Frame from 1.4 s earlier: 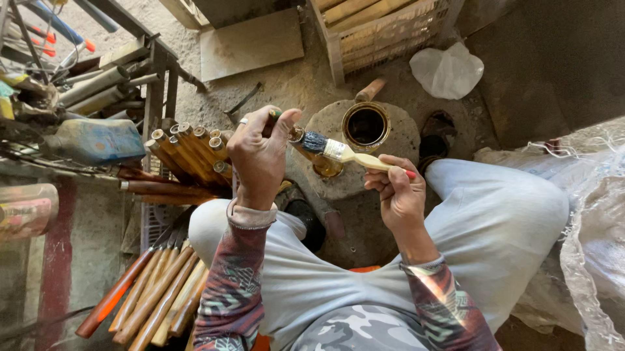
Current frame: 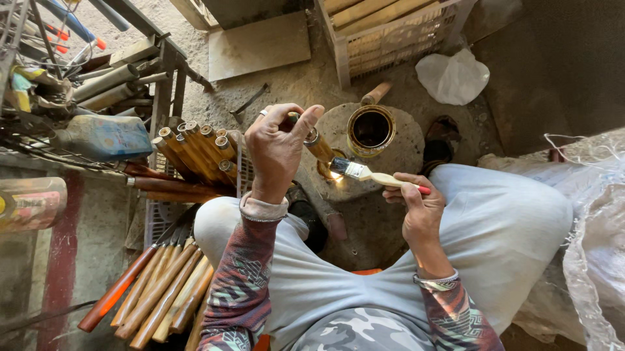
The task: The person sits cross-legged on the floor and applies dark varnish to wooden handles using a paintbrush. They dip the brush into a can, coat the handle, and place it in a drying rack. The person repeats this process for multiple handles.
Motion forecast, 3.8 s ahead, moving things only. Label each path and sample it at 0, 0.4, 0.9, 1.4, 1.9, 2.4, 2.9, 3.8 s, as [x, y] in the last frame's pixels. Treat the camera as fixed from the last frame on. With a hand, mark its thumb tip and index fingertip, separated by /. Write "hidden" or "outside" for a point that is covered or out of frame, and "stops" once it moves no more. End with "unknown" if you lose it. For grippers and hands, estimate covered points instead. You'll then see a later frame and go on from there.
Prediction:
paintbrush with red-tipped handle: [377, 177] [379, 181] [344, 173] [342, 166] [338, 165] [340, 175] [353, 188] [396, 180]
wooden tool handle with metal ferrule: [318, 147] [318, 146] [316, 140] [311, 125] [307, 122] [309, 125] [308, 128] [308, 141]
left hand: [317, 112]/[302, 113] [314, 117]/[307, 111] [310, 103]/[297, 106] [307, 100]/[294, 103] [312, 99]/[298, 102] [312, 101]/[298, 105] [307, 100]/[293, 104] [300, 114]/[292, 111]
right hand: [407, 184]/[398, 177] [410, 188]/[398, 184] [353, 175]/[345, 168] [334, 166]/[331, 141] [329, 166]/[328, 138] [330, 174]/[325, 153] [366, 170]/[351, 162] [437, 172]/[415, 171]

